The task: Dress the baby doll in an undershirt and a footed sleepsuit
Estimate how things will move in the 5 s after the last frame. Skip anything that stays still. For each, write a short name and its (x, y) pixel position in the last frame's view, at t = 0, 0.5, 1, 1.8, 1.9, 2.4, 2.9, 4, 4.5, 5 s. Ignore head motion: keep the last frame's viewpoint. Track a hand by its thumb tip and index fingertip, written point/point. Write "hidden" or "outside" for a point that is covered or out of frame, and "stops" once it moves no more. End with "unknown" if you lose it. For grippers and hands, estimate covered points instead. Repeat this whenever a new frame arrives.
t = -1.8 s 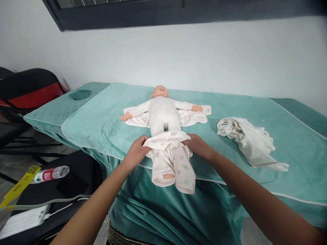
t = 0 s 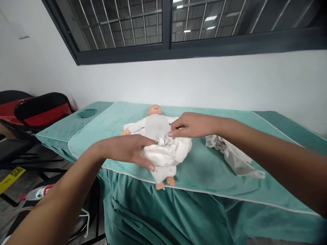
baby doll: (156, 126) (156, 126) (156, 126) (156, 126) (156, 126) (156, 126) (159, 127) (160, 119) (129, 107) (120, 113)
cream baby pants with green print: (166, 150) (164, 134) (177, 130) (158, 143) (158, 147) (133, 151) stops
left hand: (155, 169)/(160, 158) (156, 139)/(150, 141) (159, 104)/(148, 99) (152, 128)/(154, 124) (156, 139)/(156, 133) (141, 141)/(141, 133) unknown
right hand: (170, 135)/(180, 138) (164, 127)/(172, 119) (182, 66)/(193, 90) (138, 79)/(150, 95) (139, 95)/(145, 104) (152, 116)/(158, 109) (160, 111)/(167, 116) (169, 109)/(164, 110) (138, 100)/(137, 102) (135, 109)/(136, 105)

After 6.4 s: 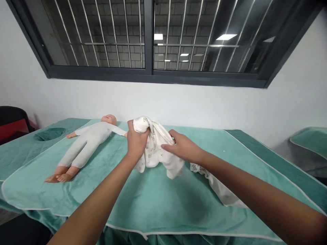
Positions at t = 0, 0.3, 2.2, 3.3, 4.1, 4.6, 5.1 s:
cream baby pants with green print: (153, 140) (160, 147) outside stops
cream baby shirt: (163, 158) (152, 173) hidden hidden hidden hidden hidden
white baby undershirt with teal print: (225, 191) (225, 191) (225, 191) (225, 191) (225, 191) (216, 179) (180, 161)
white baby pants with teal print: (199, 169) (199, 169) (199, 169) (199, 169) (199, 169) (212, 155) (205, 145)
left hand: (149, 128)/(140, 122) (164, 136)/(158, 124) unknown
right hand: (162, 147)/(164, 139) (150, 159)/(146, 138) (144, 176)/(140, 173) (145, 174)/(140, 171) (196, 164)/(193, 158) (215, 151)/(214, 150) (209, 134)/(203, 133)

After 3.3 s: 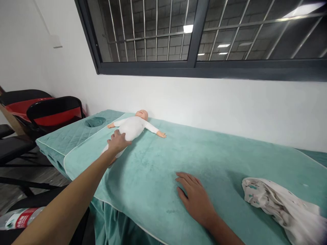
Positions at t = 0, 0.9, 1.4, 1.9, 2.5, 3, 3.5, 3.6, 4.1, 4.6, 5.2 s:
white baby undershirt with teal print: (294, 212) (294, 212) (323, 241) (286, 203) (252, 231) (210, 184) (252, 227) (239, 223) (249, 169) (236, 209) (199, 172)
white baby pants with teal print: (258, 193) (258, 193) (296, 195) (315, 186) (267, 210) outside outside stops
left hand: (130, 142)/(126, 136) (133, 148)/(132, 136) (172, 170)/(169, 160) (206, 179)/(200, 166) (242, 197)/(246, 189) (200, 146)/(197, 148) (262, 179)/(250, 176) (234, 185)/(217, 171) (175, 138)/(186, 128) (167, 144)/(176, 141) (165, 137)/(161, 138)
right hand: (181, 187)/(174, 182) (261, 198)/(252, 186) (305, 190)/(297, 185) outside/(303, 161) (248, 207)/(234, 183) outside/(318, 205) (250, 173)/(241, 172) (255, 158)/(242, 154) outside/(288, 148) (319, 181)/(286, 168) (241, 159)/(234, 155)

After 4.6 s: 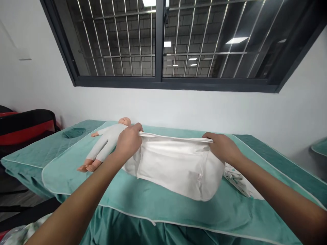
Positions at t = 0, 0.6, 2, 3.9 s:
white baby undershirt with teal print: (174, 165) (165, 156) (163, 150) (162, 151)
left hand: (135, 136)/(141, 134) (139, 136)/(137, 137) (155, 141)/(154, 132) (156, 142)/(155, 138)
right hand: (212, 144)/(203, 141) (191, 143)/(188, 142) (165, 146)/(170, 135) (165, 142)/(168, 138)

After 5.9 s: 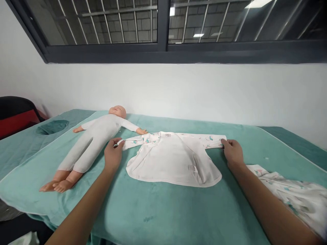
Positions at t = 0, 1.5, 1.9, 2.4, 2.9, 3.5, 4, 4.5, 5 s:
left hand: (123, 142)/(122, 140) (142, 146)/(146, 142) (154, 149)/(152, 136) (145, 137)/(145, 142) (148, 142)/(150, 137) (154, 154)/(152, 144) (158, 148)/(157, 140) (140, 163)/(138, 153) (125, 159)/(127, 156)
right hand: (223, 140)/(224, 145) (203, 147)/(203, 142) (204, 148)/(203, 143) (205, 146)/(200, 143) (203, 147)/(197, 145) (187, 161)/(187, 149) (189, 168)/(190, 154) (191, 177)/(194, 158) (191, 176)/(193, 161)

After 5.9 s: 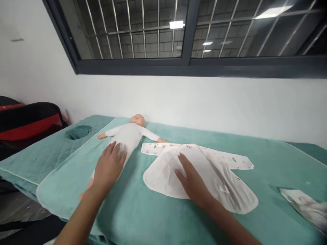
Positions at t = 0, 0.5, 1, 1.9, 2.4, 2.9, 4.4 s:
baby doll: (127, 137) (127, 138) (121, 136) (199, 163) (200, 167) hidden (198, 164)
white baby undershirt with teal print: (197, 174) (197, 174) (197, 174) (197, 174) (197, 174) (174, 188) (171, 175)
left hand: (126, 154)/(122, 145) (116, 144)/(121, 146) (112, 144)/(118, 145) (201, 180)/(197, 166) (187, 159)/(182, 159) (177, 157)/(180, 156) (174, 144)/(173, 138)
right hand: (176, 170)/(178, 155) (133, 124)/(145, 124) unknown

